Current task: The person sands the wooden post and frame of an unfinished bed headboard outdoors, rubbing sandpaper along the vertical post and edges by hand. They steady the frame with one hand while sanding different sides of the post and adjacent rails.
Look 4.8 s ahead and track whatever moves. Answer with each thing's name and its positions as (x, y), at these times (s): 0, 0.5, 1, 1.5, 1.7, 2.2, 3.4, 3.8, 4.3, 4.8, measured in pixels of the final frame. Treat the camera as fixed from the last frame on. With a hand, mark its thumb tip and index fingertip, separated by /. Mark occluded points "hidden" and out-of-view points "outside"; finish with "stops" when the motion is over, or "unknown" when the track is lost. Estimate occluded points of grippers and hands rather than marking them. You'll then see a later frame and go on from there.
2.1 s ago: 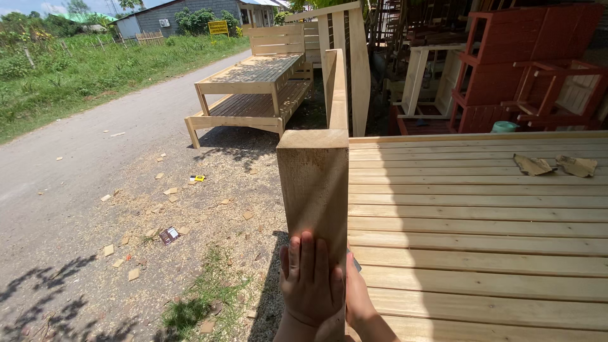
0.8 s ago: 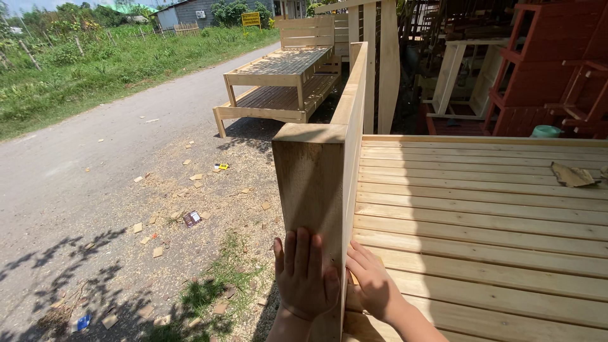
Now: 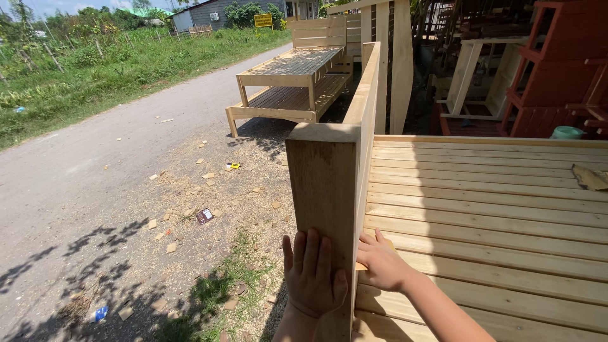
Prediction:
folded sandpaper sheet, black with tan backing: (379, 249) (384, 256) (384, 252) (388, 248) (388, 265) (387, 266) (366, 239) (370, 228) (368, 241) (370, 252)
left hand: (339, 270)/(323, 238) (339, 274)/(323, 239) (337, 272)/(324, 241) (336, 270)/(320, 237) (336, 271)/(320, 238) (340, 271)/(325, 238) (338, 276)/(323, 243) (339, 276)/(323, 244) (336, 281)/(319, 247) (339, 286)/(321, 254)
right hand: (372, 275)/(338, 254) (358, 267)/(332, 249) (361, 261)/(340, 241) (369, 253)/(346, 234) (366, 262)/(343, 245) (362, 262)/(344, 246) (367, 231)/(348, 226) (369, 222)/(352, 215) (367, 238)/(353, 232) (366, 249)/(340, 250)

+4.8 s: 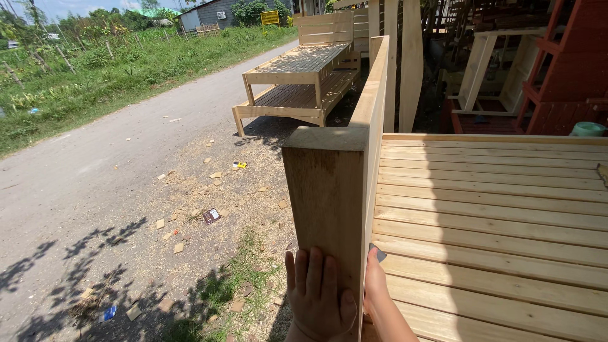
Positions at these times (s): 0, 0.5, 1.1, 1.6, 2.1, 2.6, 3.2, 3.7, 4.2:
folded sandpaper sheet, black with tan backing: (378, 254) (380, 251) (388, 253) (380, 246) (358, 301) (351, 318) (401, 286) (460, 249) (480, 252)
left hand: (346, 291)/(327, 258) (349, 290)/(332, 253) (356, 265)/(338, 232) (359, 254)/(339, 222) (342, 255)/(333, 225) (331, 264)/(323, 237) (337, 259)/(339, 240) (357, 240)/(366, 208) (365, 243)/(382, 206)
right hand: (374, 251)/(347, 251) (376, 239)/(363, 231) (391, 245)/(376, 215) (367, 244)/(386, 201) (348, 296)/(369, 268) (338, 297)/(365, 265) (346, 251)/(383, 226) (377, 227)/(402, 197) (399, 216)/(437, 187)

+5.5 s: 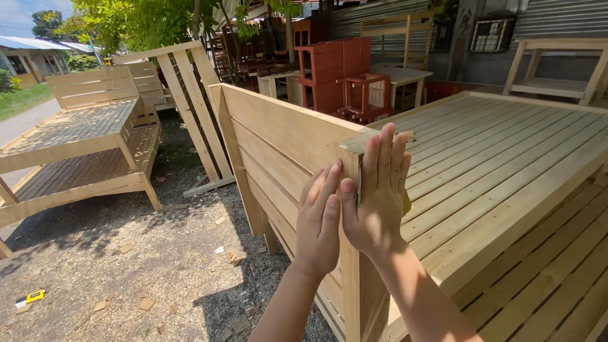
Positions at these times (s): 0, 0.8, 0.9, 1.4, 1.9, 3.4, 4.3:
folded sandpaper sheet, black with tan backing: (404, 198) (415, 205) (417, 183) (416, 188) (409, 196) (434, 172) (434, 175)
left hand: (333, 197)/(336, 166) (345, 164)/(363, 142) (341, 163)/(362, 142) (334, 157)/(358, 141) (335, 160)/(353, 140) (371, 165)/(359, 135) (358, 170)/(359, 132)
right hand: (351, 194)/(378, 159) (364, 195)/(385, 161) (366, 182)/(388, 148) (357, 188)/(376, 155) (355, 191)/(371, 157) (397, 158)/(384, 122) (400, 157)/(387, 120)

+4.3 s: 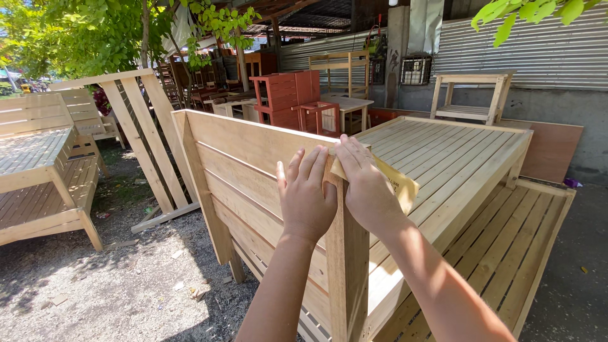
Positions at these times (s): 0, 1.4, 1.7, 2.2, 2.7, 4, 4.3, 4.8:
folded sandpaper sheet, black with tan backing: (389, 182) (329, 203) (289, 153) (321, 149) (334, 154) (334, 148) (334, 152) (340, 163)
left hand: (326, 183)/(324, 149) (322, 185)/(323, 180) (292, 164)/(289, 164) (324, 164)/(324, 139) (332, 173)/(331, 142) (333, 172)/(333, 141) (338, 170)/(338, 139) (337, 185)/(338, 165)
right hand: (361, 169)/(347, 138) (339, 189)/(329, 165) (363, 156)/(376, 133) (352, 167)/(353, 143) (353, 171)/(355, 149) (355, 170)/(358, 147) (355, 169)/(357, 146) (350, 171)/(361, 147)

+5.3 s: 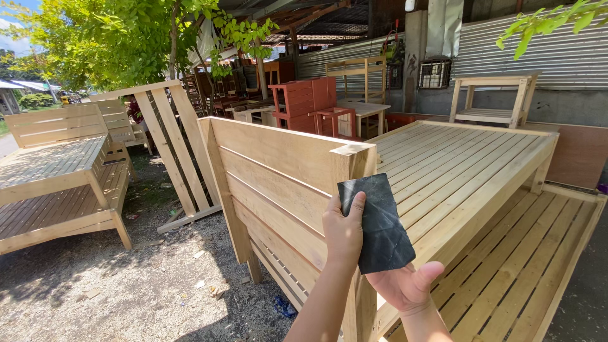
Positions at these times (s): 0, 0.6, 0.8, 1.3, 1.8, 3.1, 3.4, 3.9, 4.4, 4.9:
folded sandpaper sheet, black with tan backing: (376, 222) (367, 206) (368, 177) (366, 177) (359, 200) (373, 171) (369, 190) (357, 210) (360, 228) (359, 232)
left hand: (361, 193)/(361, 196) (329, 175)/(330, 156) (325, 179)/(330, 160) (324, 177)/(327, 156) (310, 181)/(309, 160) (317, 199)/(316, 178) (320, 199)/(314, 179) (323, 198)/(318, 177) (320, 197)/(314, 178) (313, 197)/(308, 176)
right hand: (437, 266)/(374, 224) (355, 239)/(363, 210) (340, 212)/(348, 182) (342, 208)/(362, 178) (334, 230)/(353, 202) (346, 203)/(360, 178) (341, 221)/(351, 193) (332, 242)/(339, 213) (335, 256)/(347, 227) (332, 261)/(337, 234)

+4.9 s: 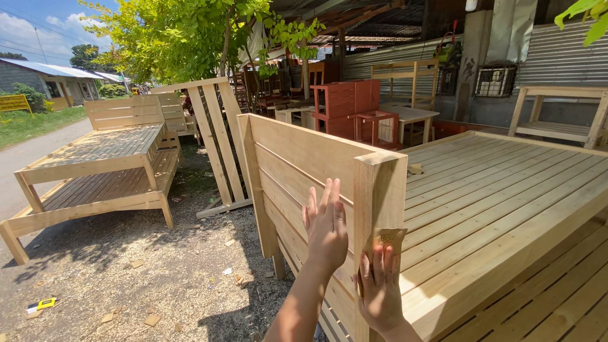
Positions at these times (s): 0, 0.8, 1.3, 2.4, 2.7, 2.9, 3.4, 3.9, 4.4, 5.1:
folded sandpaper sheet, black with tan backing: (386, 245) (392, 161) (389, 231) (395, 224) (400, 199) (394, 205) (404, 217) (406, 241) (405, 245) (418, 253)
left hand: (339, 203)/(337, 181) (340, 202)/(338, 180) (348, 208)/(344, 186) (351, 212)/(358, 191) (351, 212)/(358, 193) (350, 210)/(360, 193) (355, 228)/(359, 204) (358, 222)/(362, 201) (363, 227)/(365, 207) (373, 243)/(369, 218)
right hand: (353, 271)/(362, 245) (359, 202)/(368, 172) (356, 257)/(366, 231) (361, 245)/(390, 218) (359, 225)/(389, 197) (352, 228)/(383, 198) (374, 239)/(398, 214) (367, 264)/(395, 238) (369, 268)/(398, 243) (379, 279)/(407, 256)

